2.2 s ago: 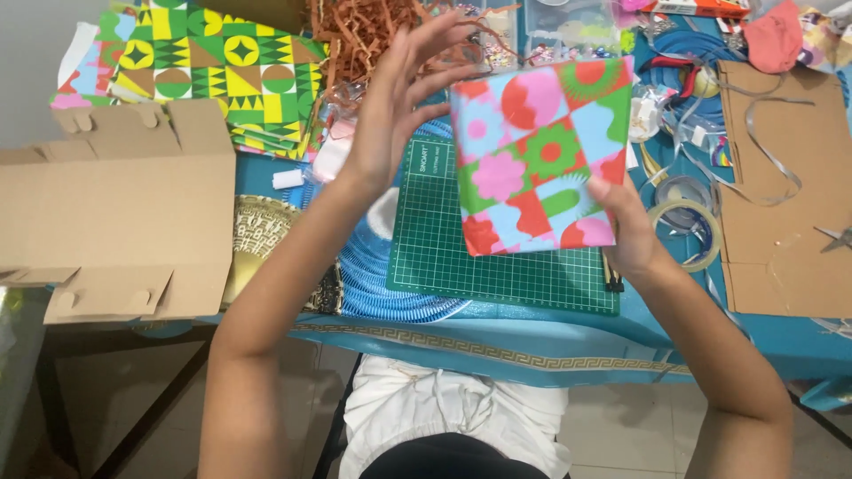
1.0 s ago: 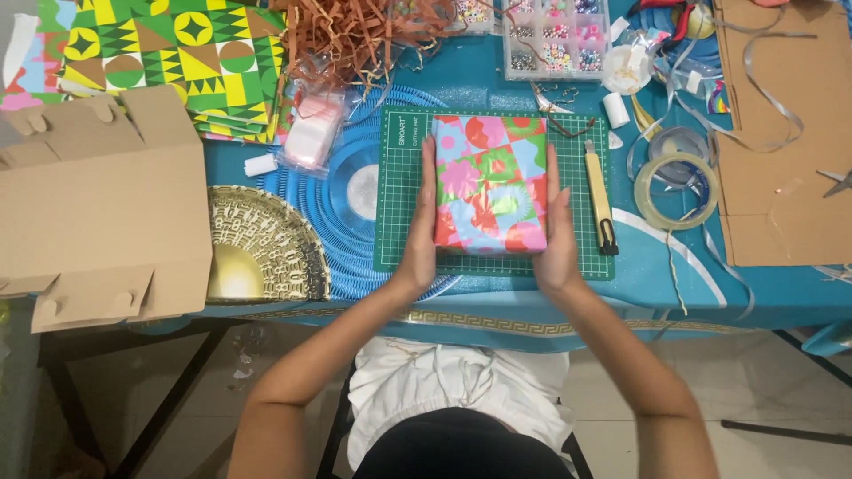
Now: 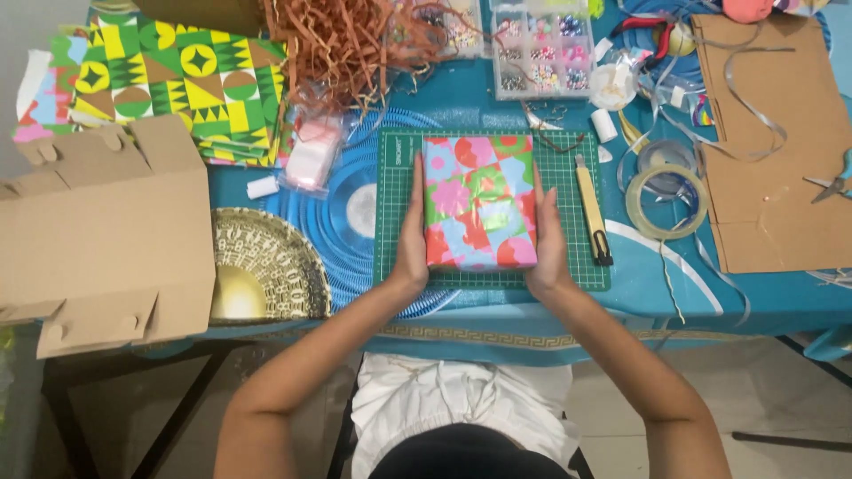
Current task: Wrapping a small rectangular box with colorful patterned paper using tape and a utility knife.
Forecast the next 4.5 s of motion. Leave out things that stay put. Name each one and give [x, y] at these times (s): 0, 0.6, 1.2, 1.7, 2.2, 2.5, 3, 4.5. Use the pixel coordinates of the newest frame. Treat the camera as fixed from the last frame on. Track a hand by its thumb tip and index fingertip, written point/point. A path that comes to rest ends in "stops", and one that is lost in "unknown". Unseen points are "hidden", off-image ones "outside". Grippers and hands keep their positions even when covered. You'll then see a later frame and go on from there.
thin silver ribbon: [736, 93] [736, 93] [736, 93] [759, 112] [764, 95] [580, 357] [517, 356] [487, 269]
left hand: [420, 194]/[418, 153] [410, 192]/[412, 154] [394, 220]/[368, 165] [405, 263]/[395, 236] [449, 300]/[443, 287] [557, 406]/[556, 336] [516, 370]/[510, 366] [411, 271]/[416, 273]
right hand: [549, 192]/[524, 159] [546, 199]/[529, 165] [701, 148]/[721, 108] [822, 121]/[813, 114] outside/[833, 261] [561, 384]/[547, 367] [526, 367]/[522, 360] [584, 270]/[570, 225]

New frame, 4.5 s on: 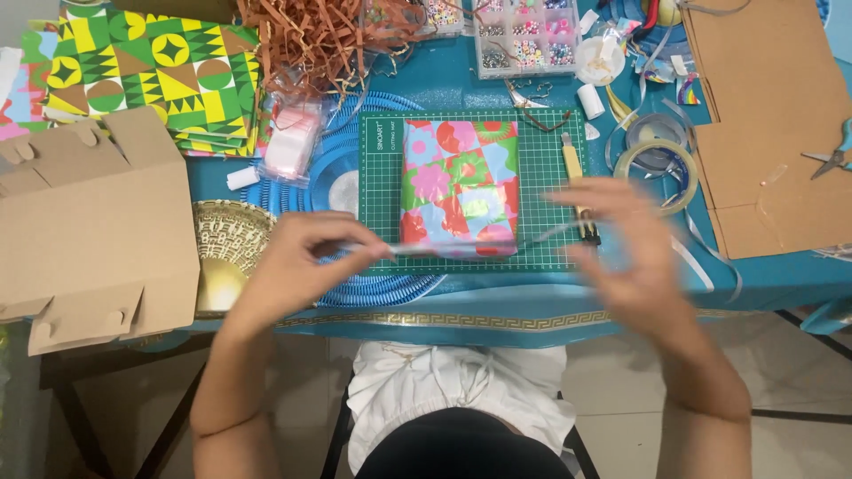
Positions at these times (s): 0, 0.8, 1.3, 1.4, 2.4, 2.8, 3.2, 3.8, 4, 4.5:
box wrapped in colorful patterned paper: [459, 186] [459, 186] [459, 186] [459, 186] [463, 178] [472, 170] [474, 171] [497, 159] [419, 176] [429, 196]
thin silver ribbon: [459, 247] [457, 123] [449, 108] [450, 113] hidden hidden [393, 187] [409, 190] [520, 149] [523, 159]
yellow utility knife: [578, 184] [578, 184] [578, 184] [578, 184] [578, 184] [574, 232] [530, 209] stops
left hand: [385, 253]/[392, 256] [386, 121]/[383, 127] [383, 99]/[385, 113] [382, 103]/[382, 117] [411, 254]/[399, 168] [418, 253]/[400, 176] [389, 211]/[386, 181] [376, 204]/[382, 198] [375, 203]/[381, 198] [368, 200]/[369, 196]
right hand: [561, 246]/[549, 200] [541, 139]/[535, 150] [521, 106]/[510, 113] [524, 113]/[517, 114] [504, 233]/[520, 117] [510, 239]/[513, 139] [498, 263]/[539, 156] [529, 250]/[555, 216] [459, 241]/[446, 228] [561, 178]/[574, 163]

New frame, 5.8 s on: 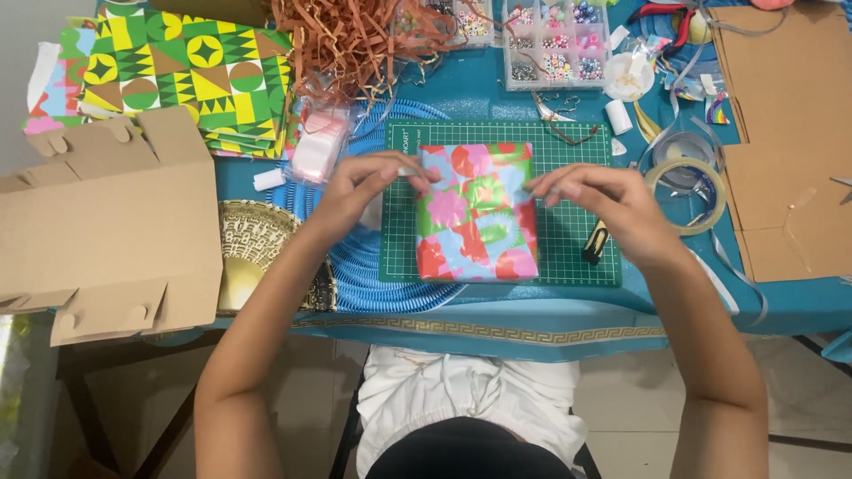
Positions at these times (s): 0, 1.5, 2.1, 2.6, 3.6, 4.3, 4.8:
box wrapped in colorful patterned paper: [477, 212] [477, 212] [477, 212] [477, 212] [466, 228] stops
thin silver ribbon: [410, 173] [407, 208] [550, 189] [462, 159] [462, 172] [492, 188] [500, 230]
left hand: [395, 163]/[425, 190] [435, 186]/[439, 180] [411, 158]/[434, 141] [433, 169]/[441, 186] [436, 198]/[444, 204] [461, 192]/[473, 208] [486, 230]/[486, 228]
right hand: [564, 184]/[546, 208] [555, 194]/[555, 187] [555, 197]/[555, 191] [531, 198]/[529, 193] [540, 168]/[534, 165] [503, 207]/[496, 207] [494, 179]/[486, 171]

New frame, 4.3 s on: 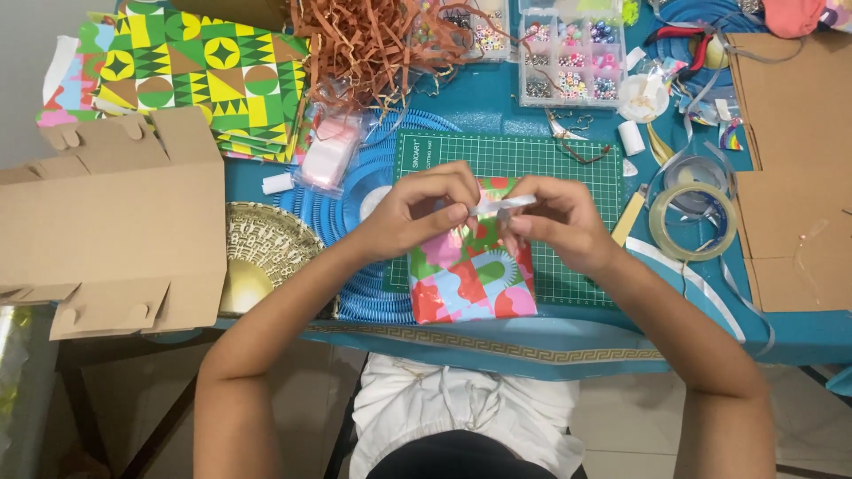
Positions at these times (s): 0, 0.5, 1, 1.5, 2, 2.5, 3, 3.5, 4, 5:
thin silver ribbon: [501, 205] [507, 248] [506, 205] [469, 213] [475, 247] [454, 232] [463, 236] [461, 231] [469, 233] [475, 233]
left hand: [470, 209]/[481, 225] [493, 247]/[493, 245] [487, 216]/[487, 218] [455, 197]/[467, 208] [440, 250]/[464, 214] [427, 214]/[423, 214] [446, 240]/[453, 226] [413, 226]/[410, 223] [409, 227]/[407, 236] [407, 231]/[406, 243]
right hand: [511, 224]/[504, 224] [503, 195]/[495, 187] [488, 219]/[484, 200] [496, 221]/[486, 218] [497, 236]/[488, 248] [491, 234]/[483, 237] [483, 235]/[477, 242] [510, 231]/[504, 232] [526, 227]/[523, 231] [537, 218]/[538, 234]

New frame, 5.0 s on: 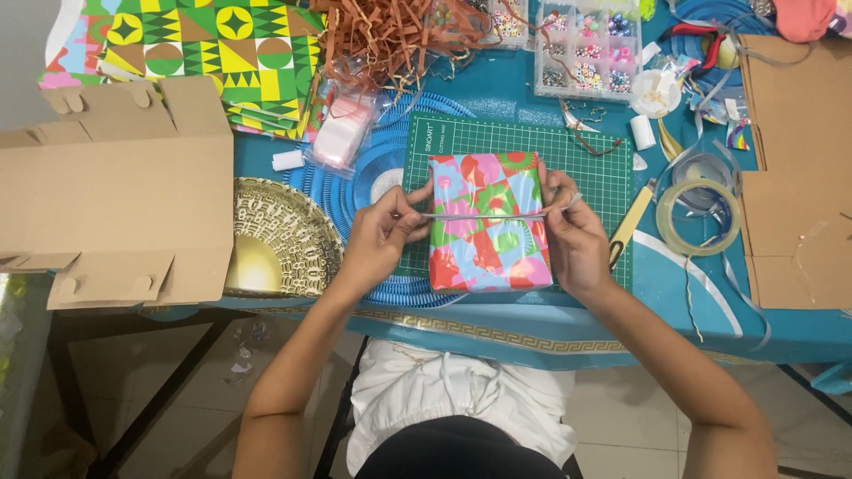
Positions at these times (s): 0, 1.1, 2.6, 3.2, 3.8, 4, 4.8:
box wrapped in colorful patterned paper: [489, 221] [471, 215] [481, 203] stops
thin silver ribbon: [487, 217] [479, 210] [479, 198] [470, 189] [477, 197] stops
left hand: [420, 212]/[419, 224] [455, 213]/[457, 206] [466, 187]/[454, 185] [455, 177]/[447, 172] [466, 197]/[457, 202] [465, 201]/[458, 203] [469, 205]/[471, 199]
right hand: [549, 205]/[549, 221] [507, 209]/[507, 207] [494, 206]/[497, 210] [492, 204]/[492, 204] [498, 207]/[497, 208] [501, 206]/[502, 207] [486, 203]/[485, 203]

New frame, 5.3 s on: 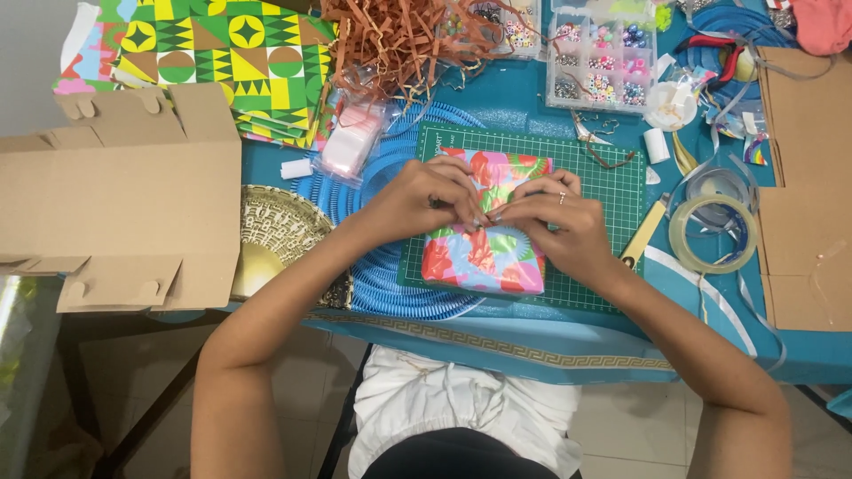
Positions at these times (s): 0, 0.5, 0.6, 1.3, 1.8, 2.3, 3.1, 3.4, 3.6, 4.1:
left hand: [480, 223]/[474, 228] [480, 221]/[472, 224] [480, 220]/[473, 223] [478, 222]/[481, 186] [485, 212]/[494, 208] [492, 219]/[477, 162] [490, 224]/[473, 159] [491, 217]/[469, 170] [491, 214]/[466, 169] [487, 207]/[471, 169]
right hand: [506, 215]/[500, 219] [506, 215]/[502, 218] [506, 217]/[506, 218] [504, 218]/[509, 205] [505, 208]/[496, 201] [495, 210]/[493, 201] [492, 205]/[492, 205] [493, 203]/[492, 202] [494, 201]/[493, 202] [499, 210]/[496, 214]

